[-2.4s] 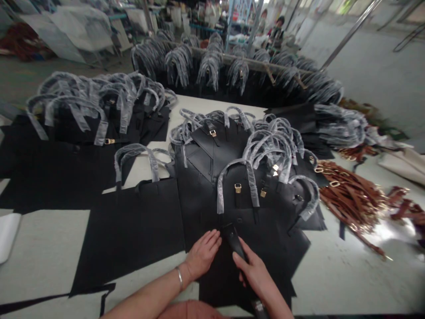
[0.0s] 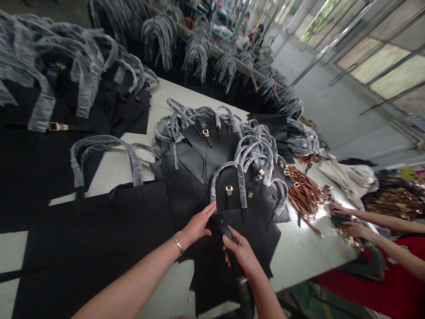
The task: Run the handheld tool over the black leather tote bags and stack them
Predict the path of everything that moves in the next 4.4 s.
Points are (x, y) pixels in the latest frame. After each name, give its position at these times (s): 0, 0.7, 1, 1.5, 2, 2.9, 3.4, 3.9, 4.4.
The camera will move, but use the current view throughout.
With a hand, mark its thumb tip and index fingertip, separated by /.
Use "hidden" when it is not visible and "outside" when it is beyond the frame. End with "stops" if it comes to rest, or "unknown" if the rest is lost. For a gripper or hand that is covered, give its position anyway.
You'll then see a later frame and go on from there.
black handheld trimmer with hose: (227, 237) (233, 251) (224, 235) (241, 230) (232, 240) (225, 253) (225, 258) (229, 256) (212, 245)
black leather tote panel with wrapped handle: (231, 250) (231, 250) (231, 250) (231, 250) (231, 250) (221, 246) (226, 247) (232, 248) (236, 254)
left hand: (211, 231)/(219, 204) (209, 233)/(211, 230) (208, 240)/(212, 237) (207, 239)/(211, 235) (207, 240)/(211, 236) (203, 238)/(209, 233) unknown
right hand: (224, 235)/(225, 224) (232, 257)/(233, 241) (224, 241)/(224, 225) (236, 234)/(239, 221) (229, 244)/(231, 229) (227, 271)/(232, 244) (220, 276)/(229, 250) (226, 273)/(230, 247) (211, 258)/(214, 237)

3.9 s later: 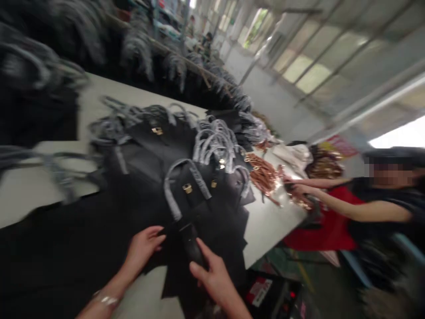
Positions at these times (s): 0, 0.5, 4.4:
black handheld trimmer with hose: (193, 249) (173, 244) (196, 265)
right hand: (190, 266)/(196, 240) (170, 258)/(178, 235) (196, 286)/(199, 260)

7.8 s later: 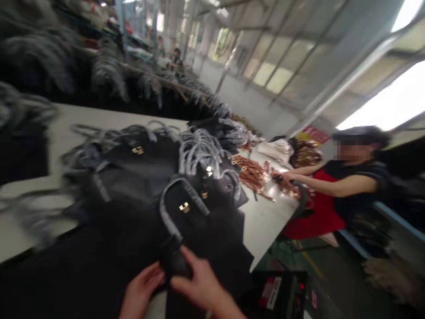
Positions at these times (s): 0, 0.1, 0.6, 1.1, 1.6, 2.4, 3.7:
black handheld trimmer with hose: (177, 262) (191, 251) (177, 259) (182, 259) (190, 276) (202, 253) (249, 219)
left hand: (172, 269)/(167, 262) (168, 270)/(165, 262) (164, 271)/(162, 267) (164, 272)/(163, 264) (166, 279)/(173, 274) (157, 279)/(166, 272) (191, 220)/(191, 213)
right hand: (180, 276)/(179, 259) (183, 273)/(186, 250) (174, 276)/(180, 249) (176, 275)/(183, 248) (189, 298)/(194, 269) (199, 269)/(203, 244) (244, 217)/(243, 218)

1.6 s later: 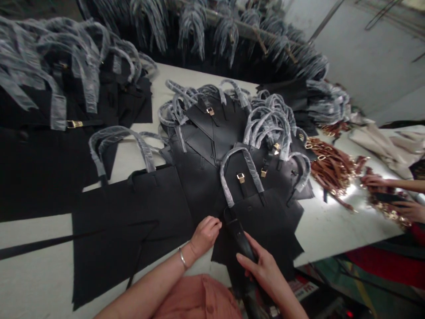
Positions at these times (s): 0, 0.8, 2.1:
black handheld trimmer with hose: (240, 237) (254, 225) (320, 219)
left hand: (219, 227)/(225, 226) (213, 223)/(219, 222) (246, 191)/(247, 185)
right hand: (239, 253)/(243, 232) (251, 236)/(255, 217) (314, 213)/(310, 215)

